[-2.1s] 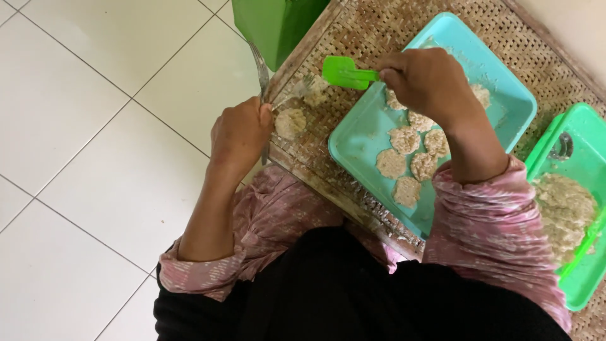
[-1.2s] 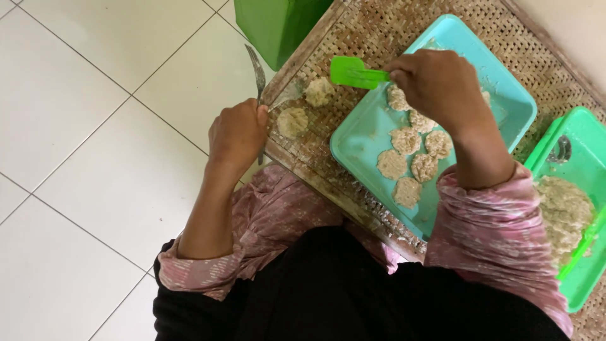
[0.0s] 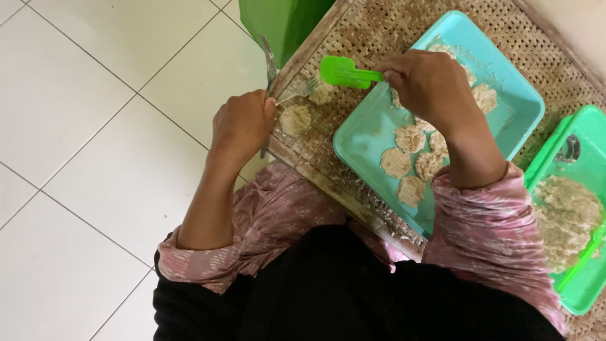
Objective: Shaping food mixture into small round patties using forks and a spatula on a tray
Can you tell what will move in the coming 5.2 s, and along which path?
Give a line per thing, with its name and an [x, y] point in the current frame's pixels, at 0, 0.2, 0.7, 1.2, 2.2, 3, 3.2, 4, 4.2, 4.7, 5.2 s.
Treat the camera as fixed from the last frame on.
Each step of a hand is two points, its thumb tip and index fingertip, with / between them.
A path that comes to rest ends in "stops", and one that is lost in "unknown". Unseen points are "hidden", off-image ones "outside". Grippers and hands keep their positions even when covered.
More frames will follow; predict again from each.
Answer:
green plastic spatula: [347, 73] [353, 69] [353, 85] [365, 69] [356, 66] [348, 73] [335, 78] [354, 82] [349, 84] [346, 76] [336, 75]
metal fork: [270, 87] [264, 88] [268, 92] [280, 93] [255, 90] [256, 92] [255, 91] [273, 90] [276, 91] [248, 94] [244, 94]
metal fork: [287, 98] [283, 97] [288, 105] [296, 106] [274, 100] [274, 103] [274, 101] [291, 99] [292, 100] [269, 103] [267, 103]
left hand: [268, 98]/[264, 121] [265, 98]/[261, 123] [266, 104]/[262, 130] [280, 109]/[274, 129] [257, 101]/[253, 122] [257, 104]/[256, 129] [257, 104]/[254, 126] [273, 100]/[269, 119] [275, 103]/[270, 119] [251, 104]/[252, 127] [246, 106]/[250, 130]
right hand: [390, 71]/[380, 68] [396, 74]/[386, 64] [403, 81]/[391, 73] [410, 72]/[400, 64] [402, 69]/[391, 61] [388, 69]/[378, 71] [377, 70]/[374, 79] [396, 74]/[385, 72] [392, 78]/[380, 80] [387, 73]/[377, 77] [373, 71]/[382, 89]

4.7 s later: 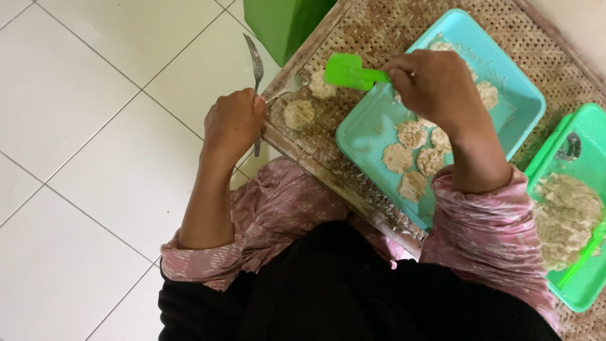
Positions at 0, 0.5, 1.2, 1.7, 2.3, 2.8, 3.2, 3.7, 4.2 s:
green plastic spatula: [353, 73] [343, 72] [363, 67] [438, 57] [465, 104] [453, 103] [459, 87] [439, 79] [444, 84]
metal fork: [257, 87] [253, 87] [254, 89] [282, 88] [315, 93] [311, 94] stops
metal fork: [276, 98] [274, 97] [275, 98] [303, 93] [337, 104] [333, 104] stops
left hand: [259, 97]/[259, 120] [254, 99]/[257, 123] [256, 100]/[259, 123] [282, 101]/[276, 120] [315, 106]/[306, 127] [312, 107]/[295, 127] stops
right hand: [394, 71]/[384, 75] [381, 68]/[389, 87] [407, 56]/[404, 63] [496, 67]/[481, 60] [499, 116]/[502, 103] [490, 108]/[488, 100] [499, 93]/[488, 82] [475, 90]/[458, 84] [480, 94]/[463, 87]

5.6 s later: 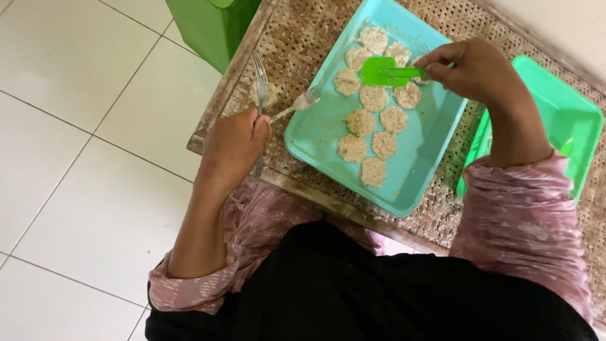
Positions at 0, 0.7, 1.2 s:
green plastic spatula: [388, 72] [381, 56] [383, 72]
right hand: [432, 71]/[423, 64] [417, 65]/[400, 54] [425, 72]/[409, 64]

